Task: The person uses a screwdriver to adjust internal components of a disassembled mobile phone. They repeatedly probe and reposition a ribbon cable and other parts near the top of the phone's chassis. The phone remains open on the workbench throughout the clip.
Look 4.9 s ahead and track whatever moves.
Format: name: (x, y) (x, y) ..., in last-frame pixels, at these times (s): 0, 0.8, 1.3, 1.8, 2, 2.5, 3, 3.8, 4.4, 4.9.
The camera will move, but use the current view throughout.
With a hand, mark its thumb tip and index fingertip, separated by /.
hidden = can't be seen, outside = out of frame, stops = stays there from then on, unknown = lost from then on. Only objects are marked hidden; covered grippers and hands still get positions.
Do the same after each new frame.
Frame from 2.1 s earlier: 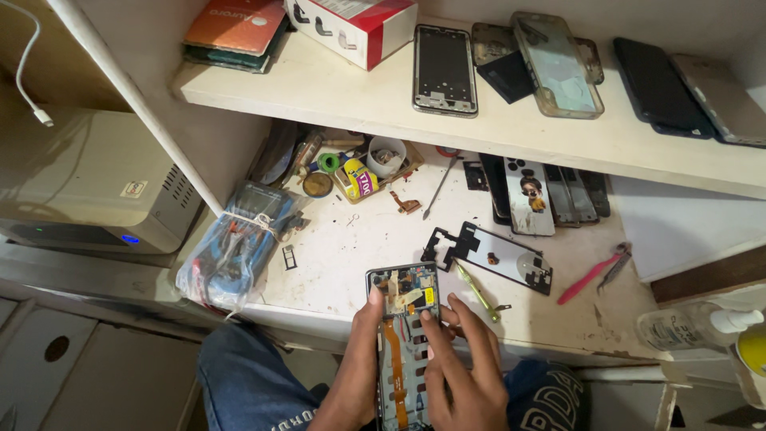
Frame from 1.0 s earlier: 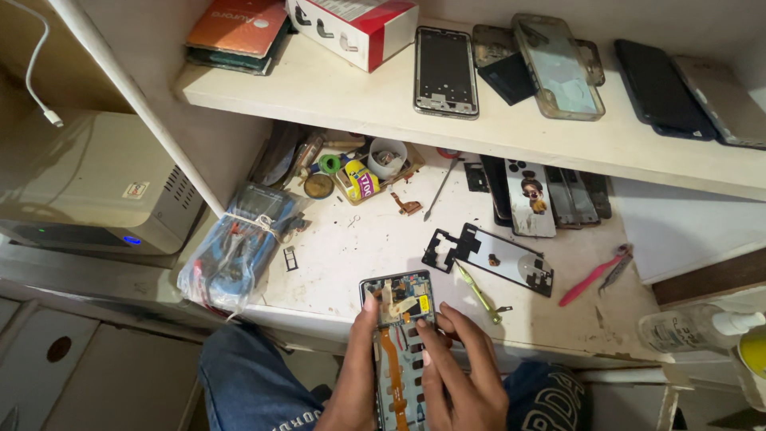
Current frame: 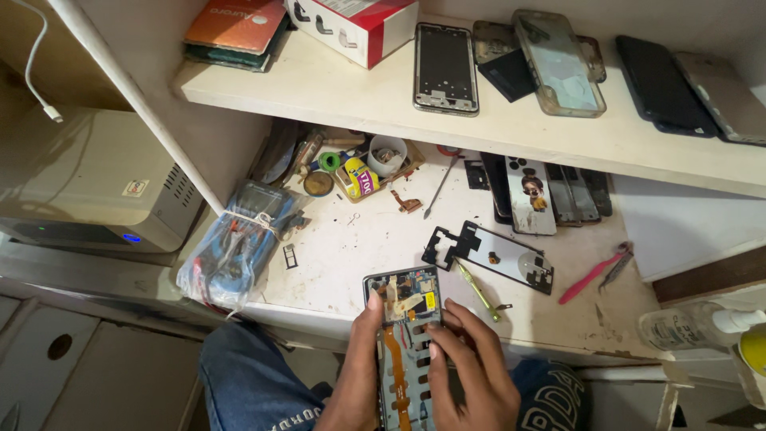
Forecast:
opened phone chassis with orange ribbon cable: (408, 356) (410, 355) (411, 354) (411, 354) (411, 354) (410, 344) (410, 339) stops
right hand: (433, 348)/(431, 326) (431, 351)/(433, 317) (432, 349)/(431, 321) (433, 351)/(433, 320) (433, 350)/(431, 320) (431, 345)/(430, 312) (435, 334)/(428, 308) (439, 335)/(432, 302) (441, 337)/(432, 311) (440, 330)/(434, 306)

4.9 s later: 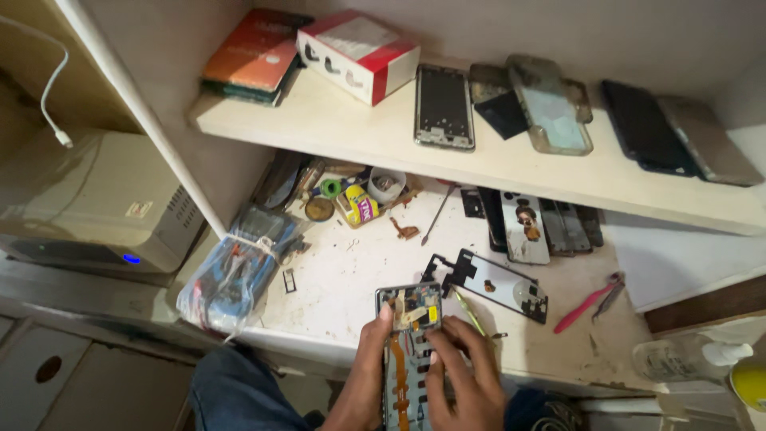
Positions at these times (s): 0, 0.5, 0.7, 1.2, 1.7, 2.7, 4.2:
opened phone chassis with orange ribbon cable: (410, 363) (407, 350) stops
left hand: (380, 311)/(406, 317) (378, 301)/(403, 308) (374, 310)/(400, 312) (375, 313)/(397, 308) (406, 336)/(388, 301) (379, 323)/(402, 307) (374, 300)/(388, 310)

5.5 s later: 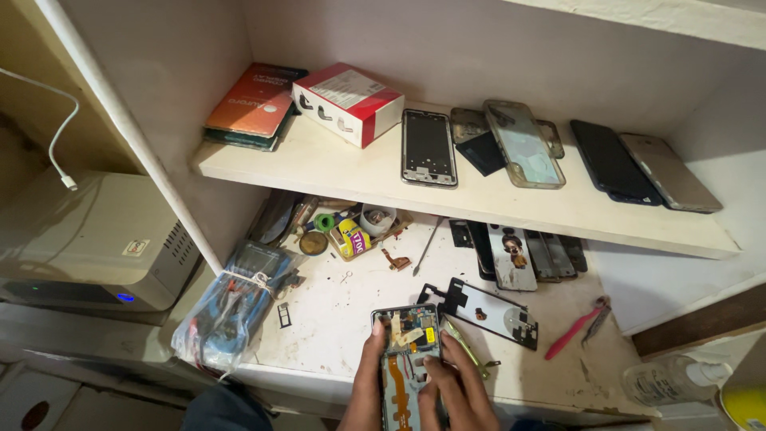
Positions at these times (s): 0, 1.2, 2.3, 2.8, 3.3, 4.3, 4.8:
left hand: (375, 325)/(416, 327) (361, 319)/(409, 327) (372, 320)/(421, 330) (367, 313)/(419, 320) (366, 316)/(419, 323) (376, 322)/(426, 333) (379, 316)/(432, 330)
right hand: (431, 383)/(428, 363) (422, 379)/(417, 356) (430, 361)/(434, 358) (436, 380)/(430, 363) (432, 379)/(431, 363) (435, 368)/(442, 349) (438, 383)/(433, 355)

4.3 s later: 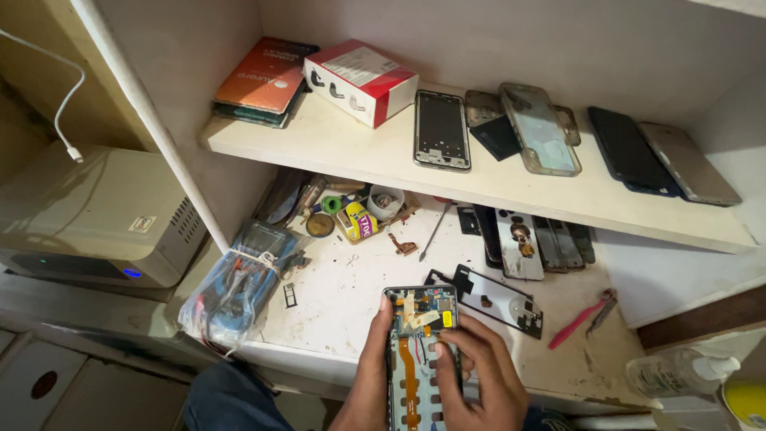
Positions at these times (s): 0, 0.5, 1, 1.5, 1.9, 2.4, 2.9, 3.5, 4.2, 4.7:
right hand: (440, 353)/(447, 334) (442, 367)/(439, 340) (447, 365)/(442, 345) (440, 358)/(440, 339) (435, 352)/(435, 333) (436, 355)/(435, 336) (434, 354)/(436, 334) (443, 360)/(436, 337) stops

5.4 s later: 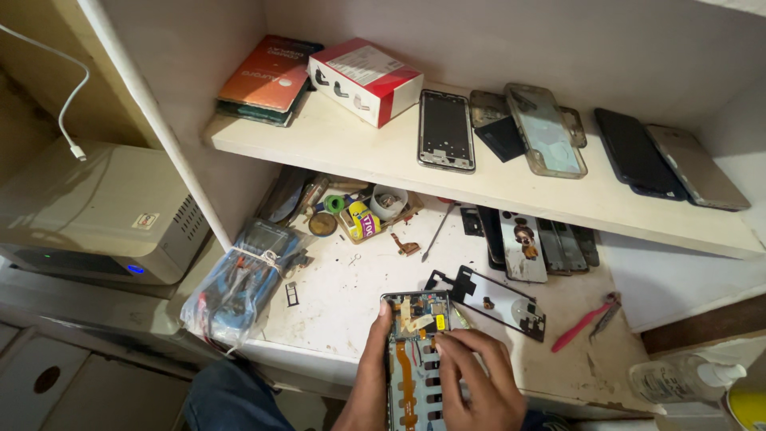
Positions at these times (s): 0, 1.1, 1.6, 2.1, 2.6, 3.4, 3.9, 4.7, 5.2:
right hand: (444, 352)/(441, 335) (435, 366)/(427, 342) (440, 360)/(435, 339) (445, 357)/(439, 338) (450, 346)/(457, 326) (439, 350)/(435, 334) stops

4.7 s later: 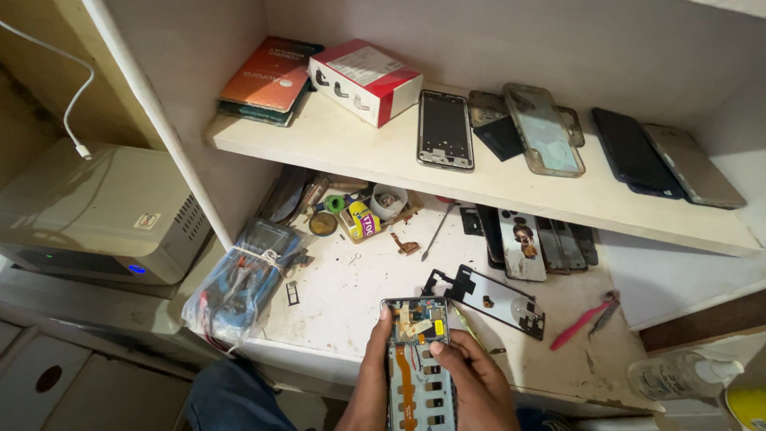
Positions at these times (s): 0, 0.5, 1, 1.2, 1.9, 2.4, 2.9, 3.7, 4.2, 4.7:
left hand: (385, 309)/(426, 319) (383, 310)/(423, 319) (384, 310)/(422, 320) (383, 312)/(421, 319) (386, 313)/(422, 324) (386, 314)/(425, 325) (388, 310)/(422, 323) (421, 334)/(407, 335) (431, 348)/(434, 333) (431, 348)/(434, 332)

